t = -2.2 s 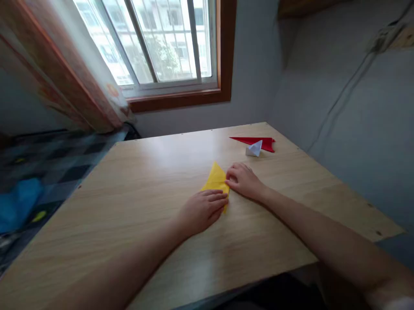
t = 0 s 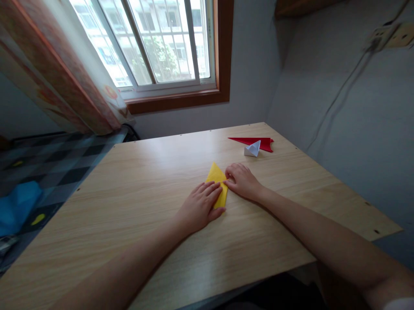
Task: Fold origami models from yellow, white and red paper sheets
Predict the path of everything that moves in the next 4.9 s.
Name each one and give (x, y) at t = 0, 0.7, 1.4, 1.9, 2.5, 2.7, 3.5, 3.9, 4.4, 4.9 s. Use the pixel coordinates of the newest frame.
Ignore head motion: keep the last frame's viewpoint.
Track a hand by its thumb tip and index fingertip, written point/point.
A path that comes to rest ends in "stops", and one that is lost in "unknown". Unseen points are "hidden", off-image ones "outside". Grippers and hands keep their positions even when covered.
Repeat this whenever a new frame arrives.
yellow folded origami paper: (217, 184) (218, 185) (218, 184) (215, 186) (219, 192) (219, 192) (215, 187) stops
left hand: (225, 210)/(224, 190) (225, 209)/(221, 190) (225, 209)/(222, 190) (221, 201)/(219, 189) (209, 200)/(218, 195) (214, 205)/(216, 195) (213, 197)/(213, 192) (212, 195)/(210, 190) (206, 194)/(211, 192) (206, 195)/(209, 189)
right hand: (226, 181)/(227, 179) (224, 199)/(226, 181) (229, 180)/(233, 174) (226, 181)/(223, 185) (227, 184)/(221, 184) (225, 189)/(222, 190) (225, 192)/(221, 193) (221, 196)/(220, 194) (221, 190)/(225, 190) (223, 186)/(226, 188)

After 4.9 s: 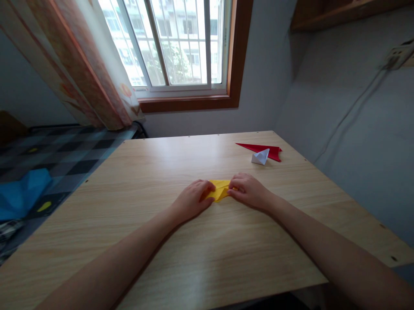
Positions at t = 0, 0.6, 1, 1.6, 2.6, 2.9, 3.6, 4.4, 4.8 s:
left hand: (210, 199)/(214, 193) (209, 197)/(214, 191) (212, 200)/(216, 195) (211, 199)/(219, 198) (212, 202)/(221, 202) stops
right hand: (229, 191)/(231, 194) (222, 190)/(223, 188) (223, 191)/(224, 191) (223, 192)/(224, 192) (232, 186)/(231, 184) (234, 186)/(233, 186) (224, 198)/(226, 186) (236, 186)/(237, 177) (238, 182)/(241, 176)

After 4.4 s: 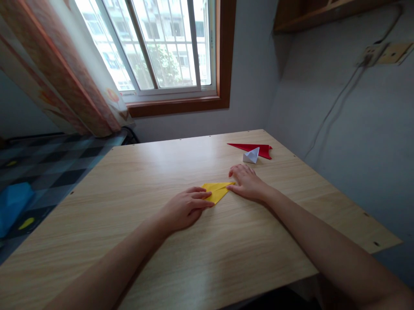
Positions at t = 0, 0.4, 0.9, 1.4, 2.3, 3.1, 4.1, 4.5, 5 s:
left hand: (202, 206)/(216, 206) (202, 206)/(216, 206) (202, 206)/(217, 206) (205, 208)/(216, 206) (204, 200)/(208, 192) (212, 210)/(217, 206) (215, 226)/(225, 209) stops
right hand: (229, 187)/(230, 178) (232, 183)/(234, 176) (223, 190)/(224, 183) (231, 183)/(232, 178) (229, 189)/(219, 196) (226, 184)/(220, 181) (223, 190)/(220, 180) (226, 189)/(221, 180) (226, 187)/(220, 184)

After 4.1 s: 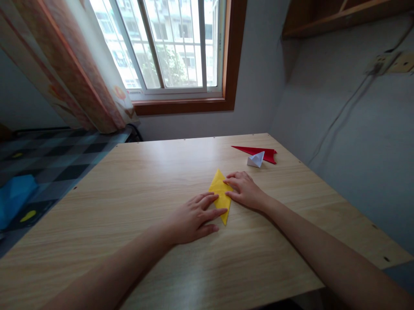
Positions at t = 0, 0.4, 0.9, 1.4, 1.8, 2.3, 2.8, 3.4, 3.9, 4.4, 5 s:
left hand: (218, 229)/(228, 212) (217, 229)/(227, 211) (218, 228)/(228, 212) (217, 229)/(227, 212) (216, 228)/(227, 212) (217, 229)/(228, 212) (217, 229)/(227, 213) (216, 221)/(223, 205) (217, 217)/(225, 204) (215, 217)/(223, 203) (217, 217)/(223, 201)
right hand: (227, 192)/(223, 183) (229, 191)/(224, 183) (229, 190)/(223, 186) (229, 189)/(225, 190) (229, 189)/(224, 190) (229, 189)/(224, 192) stops

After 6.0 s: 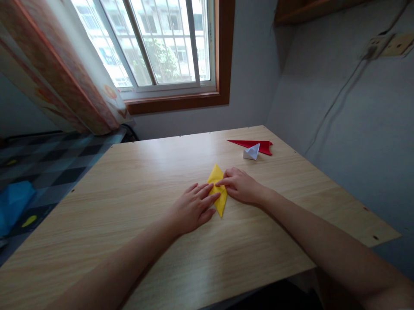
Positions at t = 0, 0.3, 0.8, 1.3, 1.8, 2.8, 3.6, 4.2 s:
right hand: (224, 187)/(216, 187) (230, 184)/(220, 186) (233, 182)/(224, 187) (232, 183)/(226, 187) (232, 183)/(227, 188) (226, 186)/(217, 188) (232, 184)/(222, 188) (230, 184)/(223, 185)

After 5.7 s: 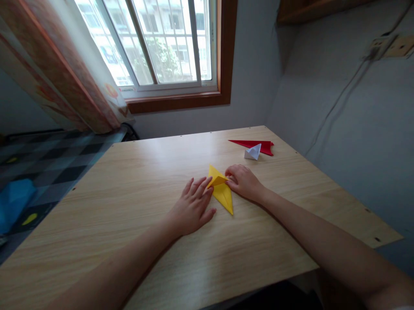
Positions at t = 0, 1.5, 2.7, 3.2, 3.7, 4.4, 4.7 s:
left hand: (214, 209)/(214, 192) (215, 210)/(216, 192) (215, 208)/(219, 183) (216, 211)/(215, 205) (216, 211)/(215, 203) (210, 203)/(214, 202) (209, 201)/(214, 197)
right hand: (227, 181)/(226, 178) (223, 181)/(225, 184) (226, 182)/(228, 188) stops

